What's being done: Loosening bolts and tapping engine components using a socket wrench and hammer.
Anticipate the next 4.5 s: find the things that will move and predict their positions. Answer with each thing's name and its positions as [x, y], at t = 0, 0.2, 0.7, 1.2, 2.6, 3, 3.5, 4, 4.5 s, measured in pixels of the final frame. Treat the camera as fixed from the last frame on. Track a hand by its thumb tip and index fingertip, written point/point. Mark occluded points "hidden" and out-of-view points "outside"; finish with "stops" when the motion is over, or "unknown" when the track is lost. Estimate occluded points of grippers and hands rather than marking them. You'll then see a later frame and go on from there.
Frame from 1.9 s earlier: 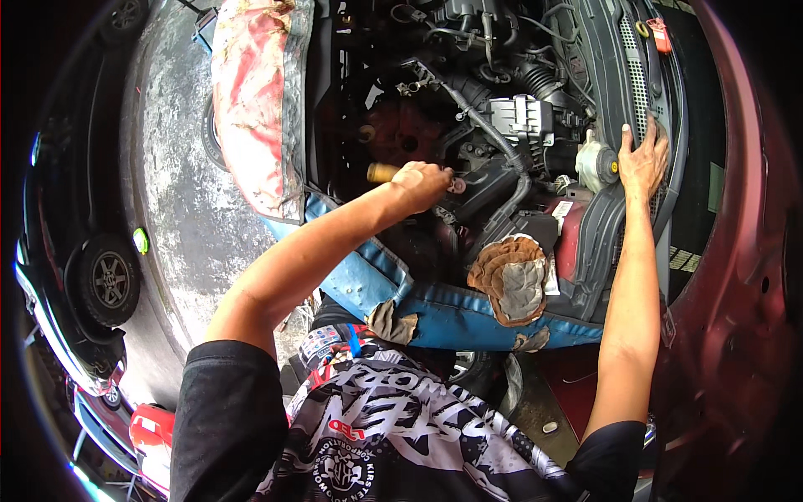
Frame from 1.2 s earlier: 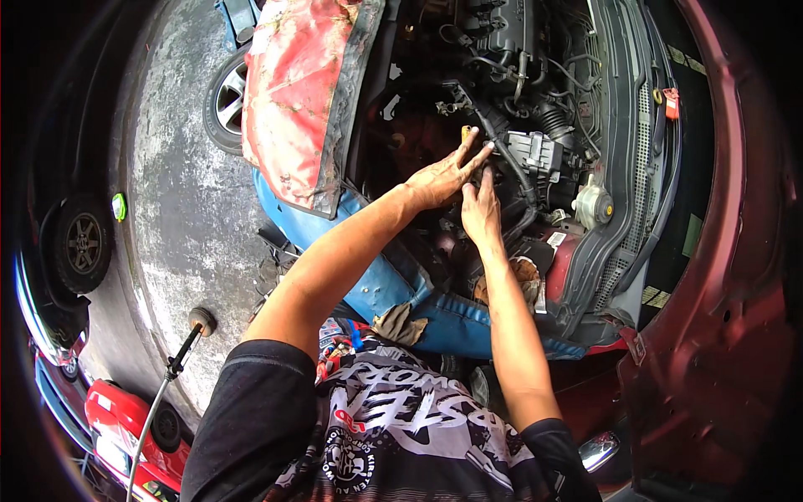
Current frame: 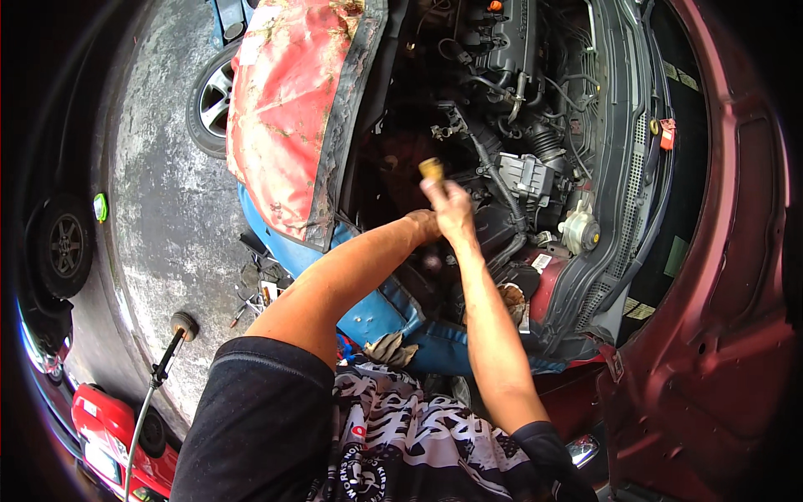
ratchet socket wrench with yellow handle: [438, 188] [430, 196] [467, 188] [439, 198] [427, 199] [433, 195] [438, 190] [439, 195] [433, 184]
left hand: [441, 236]/[454, 228] [445, 236]/[454, 232] [445, 239]/[447, 237] [438, 238]/[447, 234] [434, 235]/[437, 230] [432, 224]/[432, 218] [448, 175]/[446, 191] [450, 181]/[456, 193] [441, 153]/[442, 168]
right hand: [428, 182]/[435, 192] [434, 181]/[439, 194] [461, 182]/[463, 194] [426, 195]/[439, 204] [430, 189]/[437, 203] [430, 189]/[440, 201] [435, 207]/[439, 210] [448, 210]/[447, 215] [435, 192]/[430, 199]

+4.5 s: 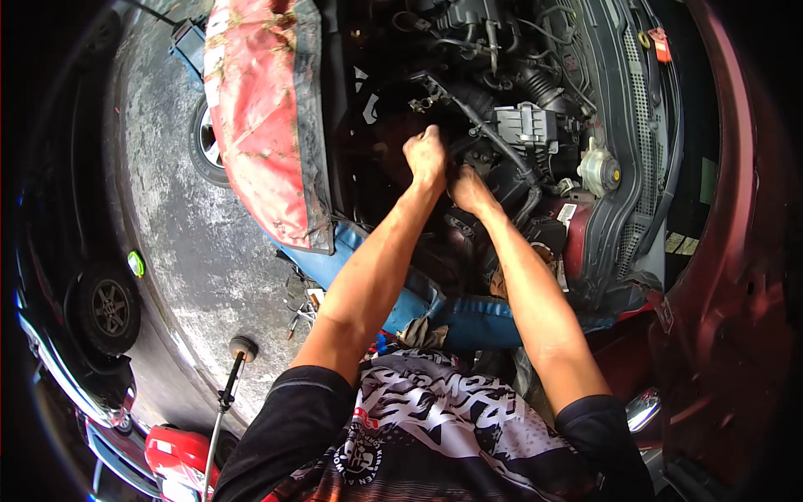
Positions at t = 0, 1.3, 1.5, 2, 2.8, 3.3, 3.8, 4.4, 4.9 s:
ratchet socket wrench with yellow handle: [442, 161] [446, 196] [447, 179] [463, 171] [448, 186] [442, 178] [440, 191] [449, 178] [439, 192]
left hand: [440, 129]/[444, 143] [427, 180]/[431, 185] [426, 142]/[434, 153] [459, 136]/[463, 138] [424, 153]/[434, 164] [415, 140]/[429, 154] [402, 162]/[417, 163] [428, 140]/[437, 152] [360, 181]/[343, 158]
right hand: [446, 168]/[444, 176] [456, 200]/[462, 197] [453, 191]/[462, 194] [462, 179]/[458, 179] [457, 195]/[461, 196] [450, 185]/[453, 189] [453, 199]/[456, 198] [454, 190]/[459, 192] [472, 202]/[467, 197]

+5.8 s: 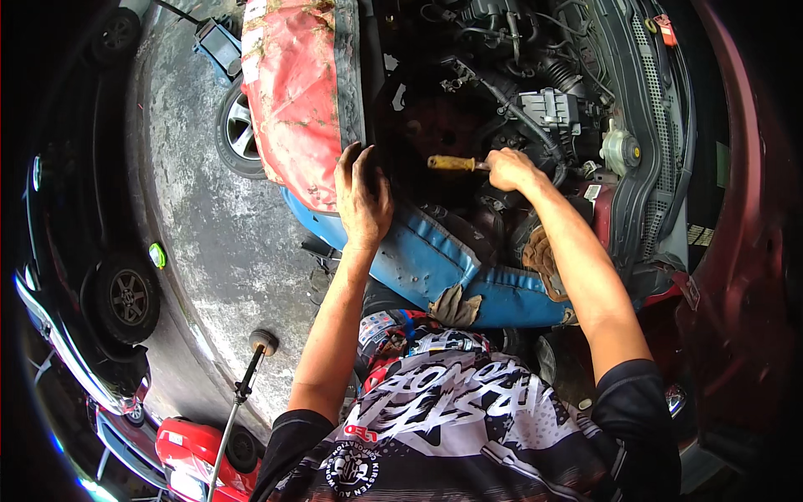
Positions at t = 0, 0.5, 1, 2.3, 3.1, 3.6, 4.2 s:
ratchet socket wrench with yellow handle: [470, 164] [469, 162] [470, 155] [443, 160] [412, 164] [424, 165] [419, 165]
right hand: [499, 170]/[496, 168] [499, 178]/[496, 177] [500, 166]/[498, 165] [442, 183]/[450, 194] [419, 190]/[421, 190] [419, 198]/[420, 196] [437, 180]/[440, 178]

